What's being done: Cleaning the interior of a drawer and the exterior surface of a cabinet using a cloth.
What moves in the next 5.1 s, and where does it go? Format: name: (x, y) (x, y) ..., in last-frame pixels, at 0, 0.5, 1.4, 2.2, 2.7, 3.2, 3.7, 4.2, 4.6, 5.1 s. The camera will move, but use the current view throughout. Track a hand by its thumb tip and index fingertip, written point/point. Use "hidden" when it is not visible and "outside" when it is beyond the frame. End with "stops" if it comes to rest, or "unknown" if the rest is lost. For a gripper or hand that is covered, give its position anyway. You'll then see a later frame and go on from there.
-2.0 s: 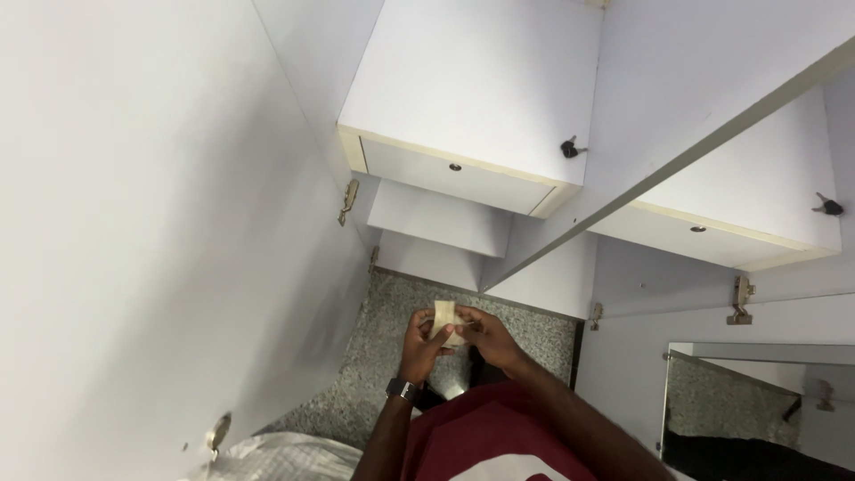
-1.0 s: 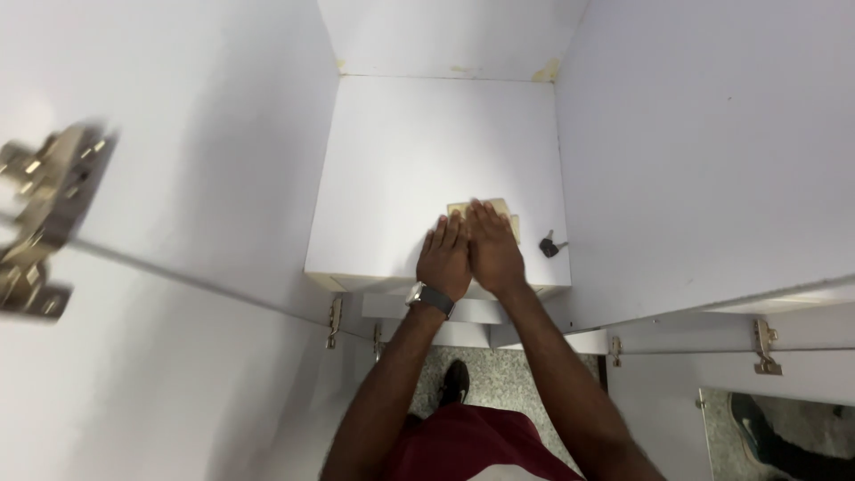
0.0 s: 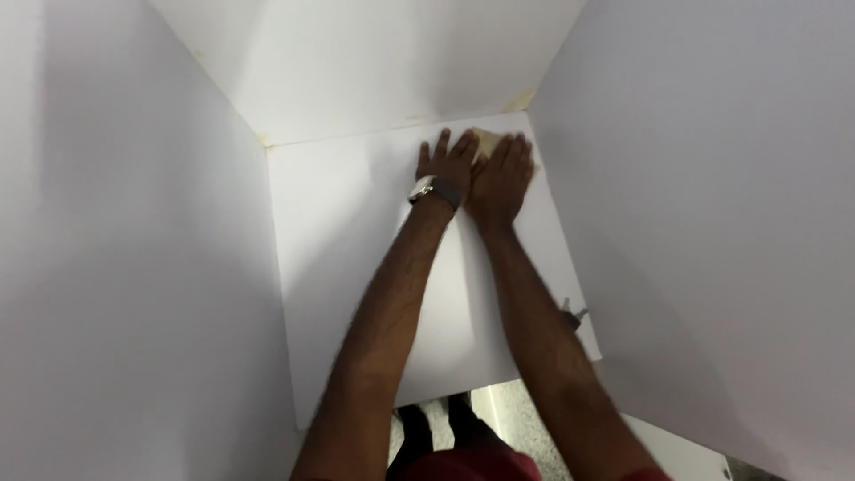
beige cleaning cloth: (497, 152) (330, 150) (295, 155) (316, 202) (405, 219) (454, 201) (490, 145) (418, 189) (373, 168) (293, 192)
left hand: (470, 157)/(467, 134) (332, 181)/(310, 154) (346, 192)/(305, 164) (366, 242)/(324, 206) (440, 272)/(412, 226) (455, 262)/(446, 217) (361, 220)/(320, 192) (352, 212)/(319, 188) (358, 213)/(321, 188) (339, 191)/(297, 167)
right hand: (477, 151)/(507, 129) (330, 154)/(330, 118) (302, 176)/(298, 159) (324, 225)/(322, 193) (415, 251)/(421, 221) (457, 212)/(464, 195) (464, 148)/(480, 121) (401, 208)/(398, 184) (387, 162)/(382, 135) (405, 177)/(397, 162)

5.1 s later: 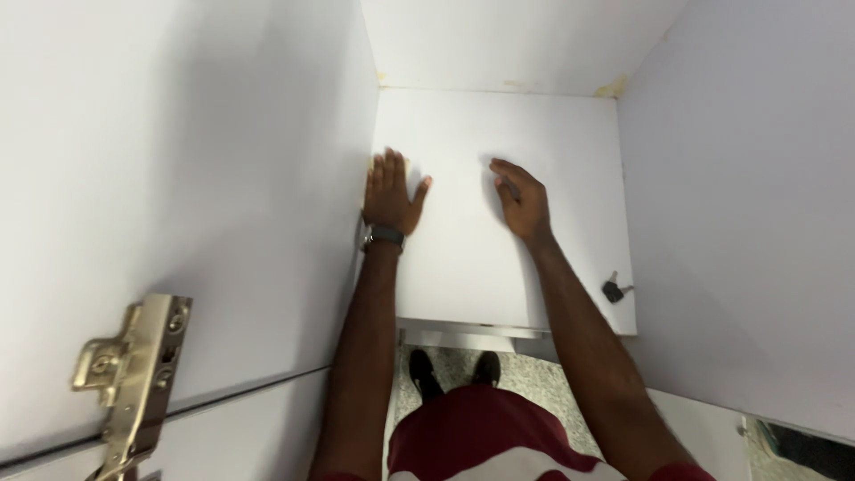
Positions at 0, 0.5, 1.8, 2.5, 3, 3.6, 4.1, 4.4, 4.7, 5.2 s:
beige cleaning cloth: (389, 174) (382, 226) (491, 205) (513, 269) (517, 268) (522, 266) (579, 291) (595, 253) (589, 173) (594, 224)
left hand: (430, 181)/(396, 152) (438, 231)/(400, 195) (401, 282)/(380, 252) (440, 273)/(405, 242) (539, 306)/(522, 252) (539, 305)/(516, 252) (572, 332)/(562, 279) (581, 298)/(584, 254) (576, 207)/(580, 172) (583, 258)/(576, 220)
right hand: (498, 179)/(493, 164) (496, 194)/(488, 179) (476, 212)/(485, 186) (517, 267)/(523, 235) (535, 247)/(529, 231) (435, 234)/(427, 213) (564, 309)/(585, 288) (574, 256)/(585, 252) (561, 166)/(579, 165) (544, 219)/(571, 235)

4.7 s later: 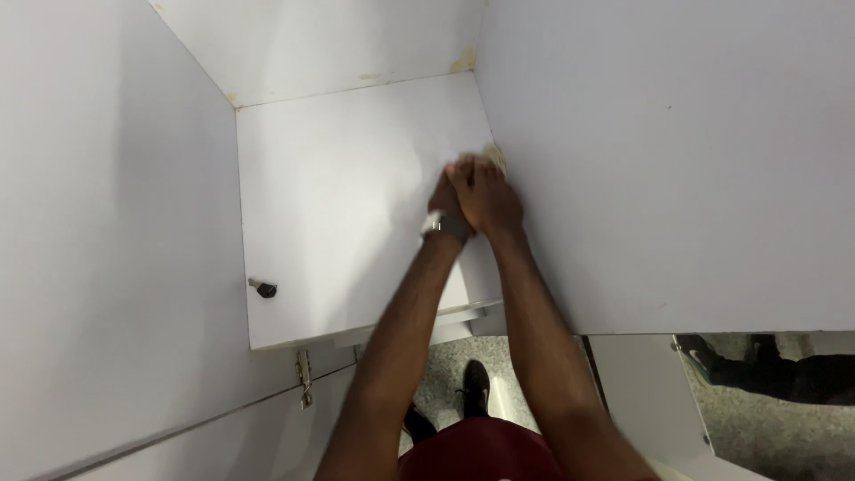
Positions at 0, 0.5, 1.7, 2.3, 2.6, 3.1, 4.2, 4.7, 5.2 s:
beige cleaning cloth: (484, 166) (495, 219) (312, 364) (360, 346) (389, 332) (448, 312) (471, 319) (479, 233) (483, 237)
left hand: (488, 198)/(482, 163) (499, 253)/(486, 215) (347, 381)/(313, 367) (385, 359)/(359, 341) (414, 367)/(379, 334) (456, 351)/(443, 315) (501, 370)/(489, 324) (461, 272)/(446, 245) (424, 335)/(416, 307)
right hand: (451, 166)/(476, 157) (442, 228)/(480, 233) (341, 368)/(326, 359) (386, 352)/(373, 340) (400, 352)/(400, 335) (432, 328)/(449, 305) (480, 336)/(472, 324) (489, 259)/(488, 234) (434, 277)/(464, 238)

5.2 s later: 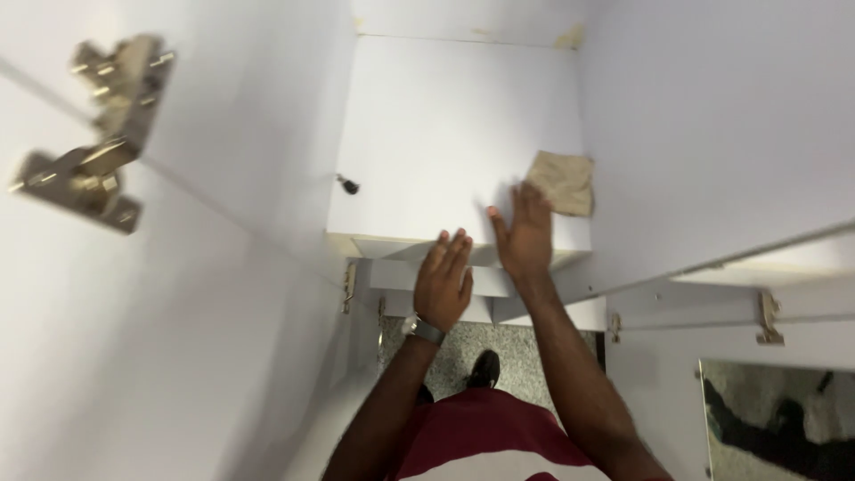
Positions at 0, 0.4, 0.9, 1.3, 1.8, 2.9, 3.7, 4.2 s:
black-headed keys: (349, 184) (349, 184) (424, 275) (455, 304) (452, 284) (452, 252) (454, 245) (447, 248)
left hand: (469, 265)/(467, 239) (443, 318)/(428, 283) (409, 279)/(416, 277) (457, 314)/(457, 310) (448, 290)/(445, 274) (450, 277)/(444, 254) (437, 261)/(433, 253) (363, 247)/(369, 254)
right hand: (495, 209)/(528, 180) (335, 199)/(353, 173) (433, 292)/(438, 286) (455, 319)/(458, 309) (450, 290)/(454, 288) (447, 261)/(450, 261) (448, 254)/(452, 259) (522, 266)/(513, 276)

